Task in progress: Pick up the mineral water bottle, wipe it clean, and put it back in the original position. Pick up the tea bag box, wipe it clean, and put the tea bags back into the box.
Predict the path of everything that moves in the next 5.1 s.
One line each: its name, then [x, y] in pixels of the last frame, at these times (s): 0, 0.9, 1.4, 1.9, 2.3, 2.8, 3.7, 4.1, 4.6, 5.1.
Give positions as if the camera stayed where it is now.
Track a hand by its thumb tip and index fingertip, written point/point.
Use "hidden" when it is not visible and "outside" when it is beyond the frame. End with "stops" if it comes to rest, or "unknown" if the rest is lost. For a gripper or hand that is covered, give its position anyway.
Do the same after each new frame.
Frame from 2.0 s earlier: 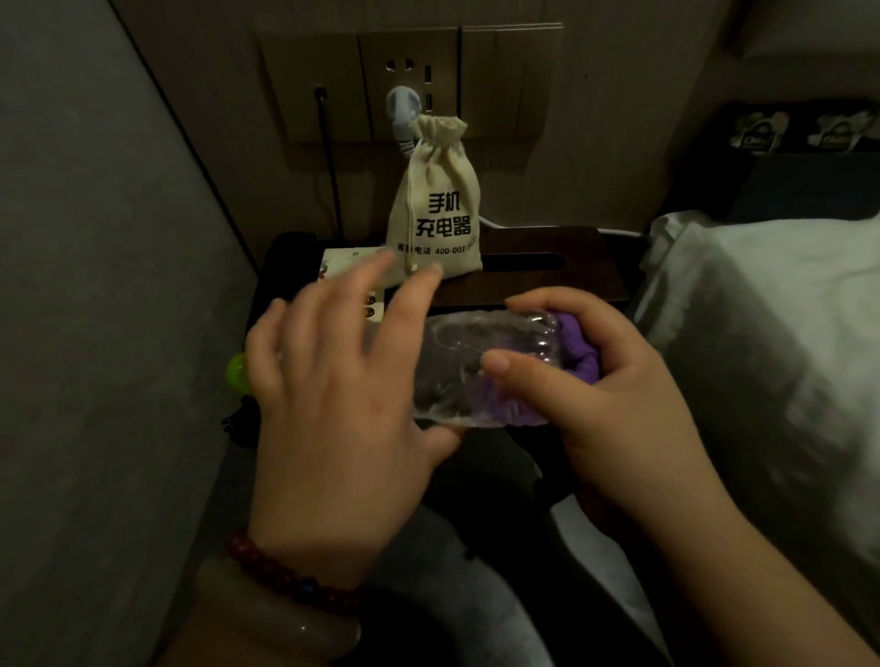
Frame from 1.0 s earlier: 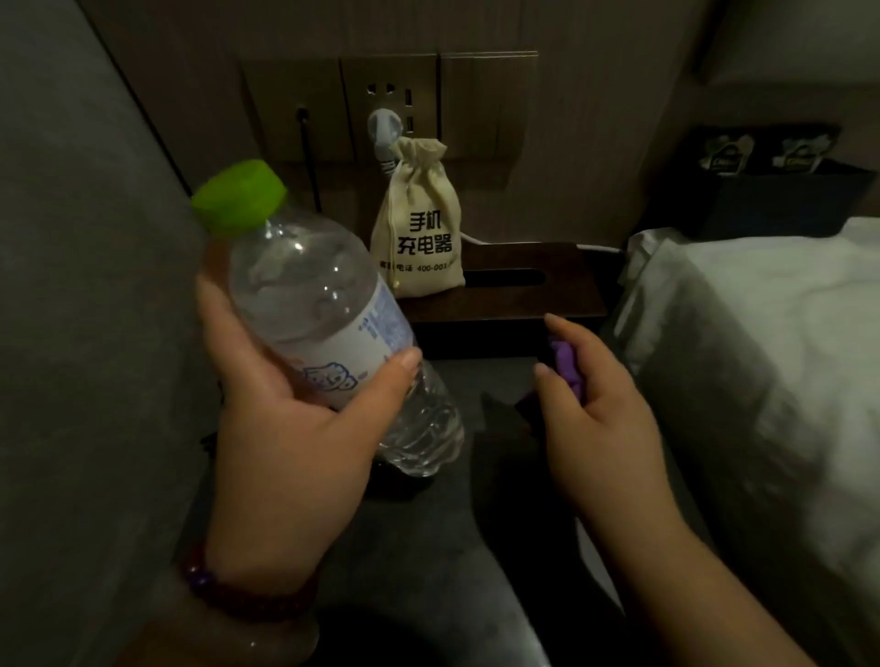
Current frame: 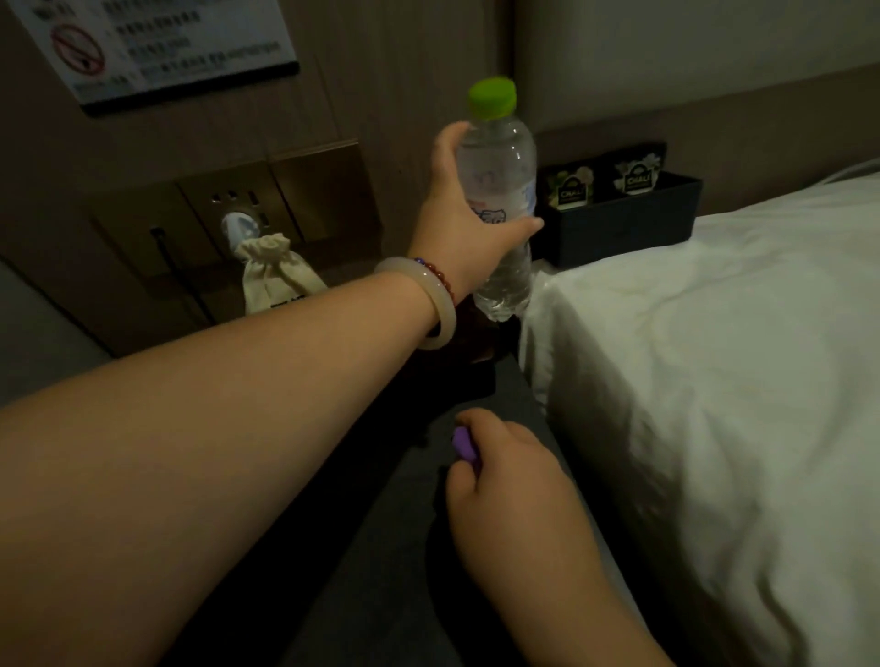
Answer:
clear water bottle with green cap: [499, 204] [512, 265] [514, 262] [455, 280] stops
purple cleaning cloth: [466, 446] [491, 427] [509, 410] [528, 386] [621, 337] [657, 328] [753, 305] [393, 432] [372, 496] [364, 509]
dark two-compartment tea bag box: [619, 220] [619, 220] [619, 220] [619, 220] [619, 220] [626, 220] [584, 279] [373, 423] [356, 474] [354, 481]
reddish-brown floral tea bag packet: [568, 187] [568, 187] [568, 187] [568, 187] [568, 187] [579, 181] [516, 226] [298, 396] [293, 450] [193, 477]
black floral tea bag packet: [637, 172] [637, 172] [637, 172] [637, 172] [637, 172] [639, 172] [631, 197] [404, 349] [384, 426] [376, 438]
left hand: [535, 220]/[471, 124] [538, 277]/[488, 200] [529, 267]/[495, 196] [537, 273]/[465, 176] [545, 296]/[562, 231] [582, 236]/[570, 217] [531, 364]/[532, 337] [322, 518]/[331, 495] [283, 546]/[269, 489] [189, 487]/[162, 493]
right hand: [462, 437]/[447, 391] [487, 417]/[475, 383] [507, 404]/[489, 373] [518, 384]/[502, 349] [604, 335]/[602, 280] [657, 314]/[646, 267] [723, 303]/[775, 201] [386, 444]/[379, 383] [355, 534]/[352, 496] [353, 535]/[350, 496]

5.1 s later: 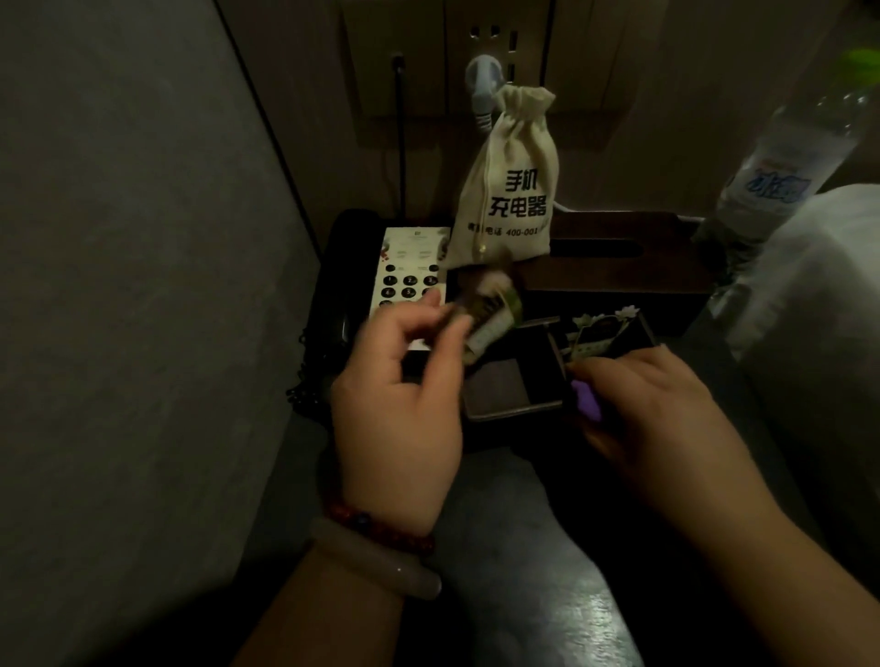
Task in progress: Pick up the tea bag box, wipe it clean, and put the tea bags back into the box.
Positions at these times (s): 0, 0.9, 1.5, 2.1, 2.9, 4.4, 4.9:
purple cleaning cloth: [586, 400] [597, 410] [572, 420] [655, 375] [775, 325] [623, 322] [616, 383]
dark two-compartment tea bag box: [553, 374] [549, 389] [540, 385] [603, 337] [577, 382] [596, 380] [574, 382]
reddish-brown floral tea bag packet: [487, 308] [535, 453] stops
black floral tea bag packet: [602, 336] [599, 333] [490, 271] [485, 386] hidden hidden hidden
left hand: [460, 320]/[457, 314] [449, 315]/[445, 269] [441, 296]/[444, 280] [533, 398]/[457, 279] [570, 458]/[532, 323] [590, 466]/[539, 327] [570, 467]/[527, 323]
right hand: [572, 421]/[566, 385] [578, 411]/[567, 386] [567, 416]/[556, 391] [611, 397]/[620, 338] [769, 300]/[799, 264] [644, 325]/[632, 312] [596, 438]/[573, 391]

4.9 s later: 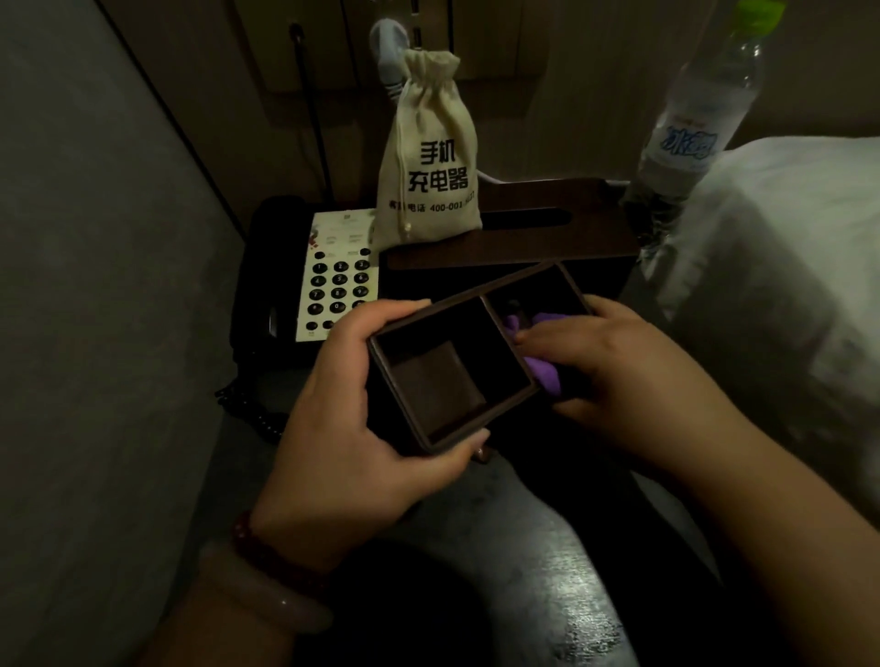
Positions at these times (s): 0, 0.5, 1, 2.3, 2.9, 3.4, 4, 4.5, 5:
purple cleaning cloth: [540, 352] [484, 344] hidden [524, 303] [515, 298] [671, 228] [542, 335] [554, 329] [605, 285]
dark two-compartment tea bag box: [488, 355] [450, 339] [460, 352] [502, 327] [475, 339] [450, 339] [487, 379] [493, 376] [468, 361]
left hand: [488, 441]/[430, 298] [440, 407]/[386, 299] [442, 405]/[402, 305] [475, 399]/[431, 304] [477, 410]/[419, 304] [443, 405]/[387, 303] [471, 431]/[437, 328] [473, 432]/[435, 324] [453, 424]/[409, 321]
right hand: [525, 409]/[499, 364] [483, 390]/[482, 333] [496, 406]/[476, 341] [487, 300]/[471, 313] [490, 312]/[450, 300] [772, 180]/[731, 150] [512, 362]/[537, 245] [547, 341]/[535, 291] [609, 248]/[595, 223]

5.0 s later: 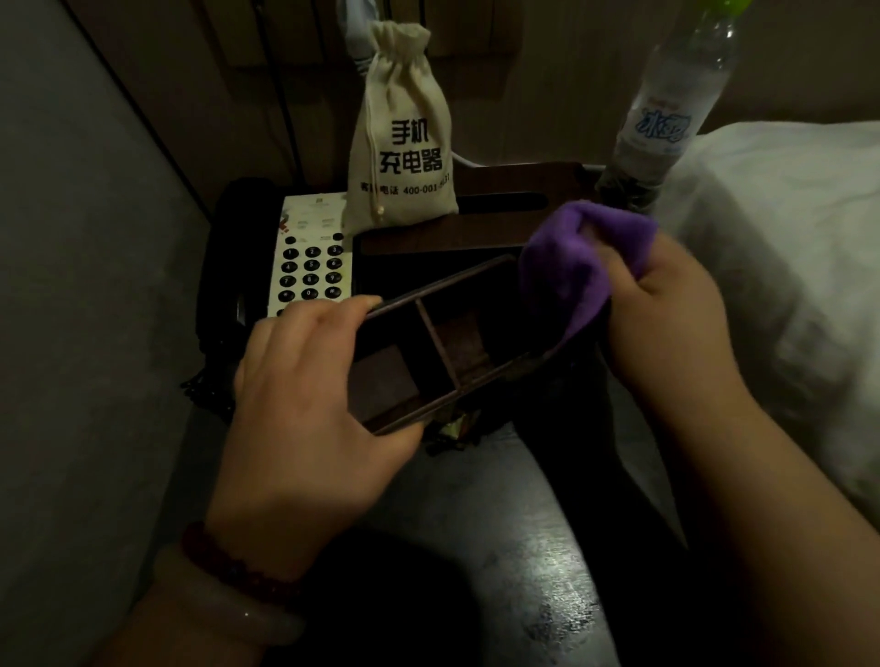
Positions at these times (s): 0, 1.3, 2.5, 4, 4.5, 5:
purple cleaning cloth: [577, 268] [585, 237] [348, 357] [386, 339] [519, 227] [507, 270]
dark two-compartment tea bag box: [440, 347] [430, 352] [369, 416] [400, 350] [385, 324] [437, 343]
left hand: [425, 411]/[379, 307] [413, 410]/[368, 305] [392, 395]/[343, 237] [408, 389]/[358, 264] [384, 399]/[317, 275] [433, 408]/[382, 289]
right hand: [581, 231]/[568, 205] [565, 256]/[595, 164] [389, 463]/[371, 451] [425, 395]/[415, 347] [547, 230]/[573, 219] [498, 302]/[498, 260]

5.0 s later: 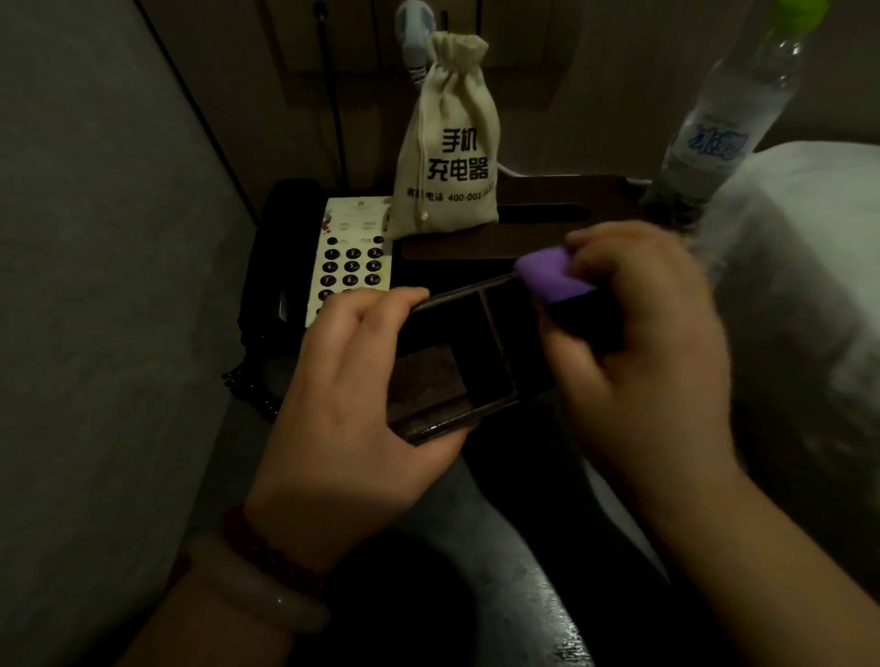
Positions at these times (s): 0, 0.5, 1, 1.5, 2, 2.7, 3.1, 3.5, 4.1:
purple cleaning cloth: [561, 282] [551, 291] [542, 299] [527, 287] [505, 304] [512, 290] [518, 298] hidden hidden
dark two-compartment tea bag box: [484, 351] [486, 343] [425, 309] [431, 309] [460, 339] [476, 341] [489, 341] [507, 388] [468, 334]
left hand: [476, 415]/[433, 294] [471, 417]/[419, 295] [429, 387]/[361, 277] [437, 385]/[360, 273] [458, 390]/[397, 287] [439, 409]/[411, 292] [466, 402]/[423, 285] [494, 428]/[457, 312] [460, 386]/[403, 276]
right hand: [550, 314]/[552, 272] [571, 310]/[546, 247] [556, 318]/[530, 284] [522, 336]/[503, 285] [494, 335]/[498, 304] [418, 374]/[446, 301] [468, 345]/[487, 360] [521, 379]/[501, 355] [465, 334]/[449, 323]

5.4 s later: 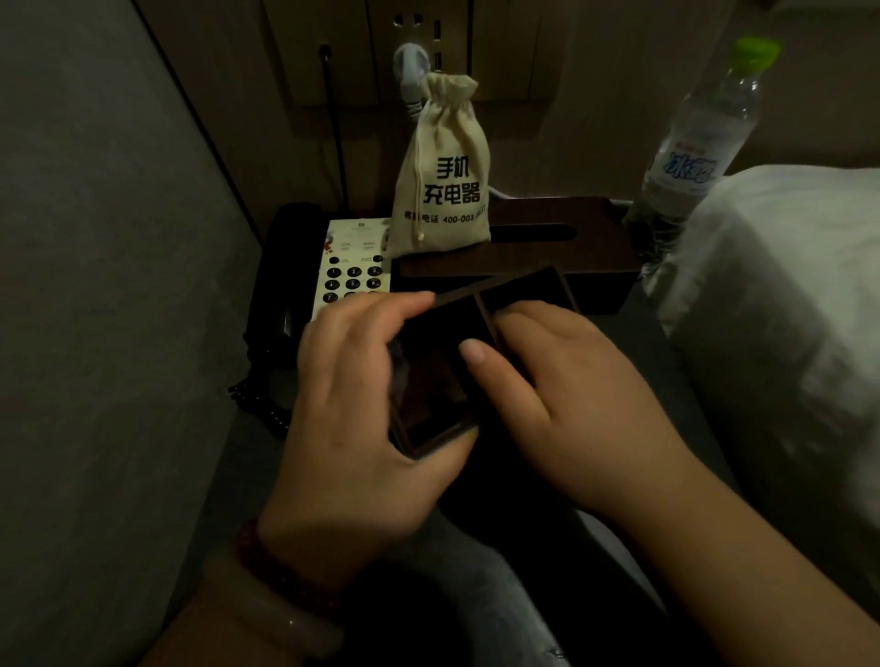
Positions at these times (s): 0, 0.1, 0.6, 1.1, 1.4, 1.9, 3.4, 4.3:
purple cleaning cloth: hidden hidden [640, 279] [513, 308] [716, 248] [511, 294] [559, 264] [567, 298]
dark two-compartment tea bag box: [481, 352] [471, 348] [480, 356] [484, 356] [459, 337] [447, 366] [489, 344] [477, 370]
left hand: [477, 418]/[429, 294] [462, 409]/[413, 287] [490, 430]/[415, 291] [492, 422]/[426, 283] [463, 360]/[390, 274] [473, 340]/[430, 305] [519, 400]/[530, 352] [491, 437]/[477, 436]
right hand: [465, 339]/[476, 368] [446, 351]/[448, 357] [708, 188]/[647, 242] [508, 321]/[491, 338] [721, 245]/[686, 214] [513, 329]/[501, 268] [563, 271]/[531, 210] [551, 293]/[510, 308]

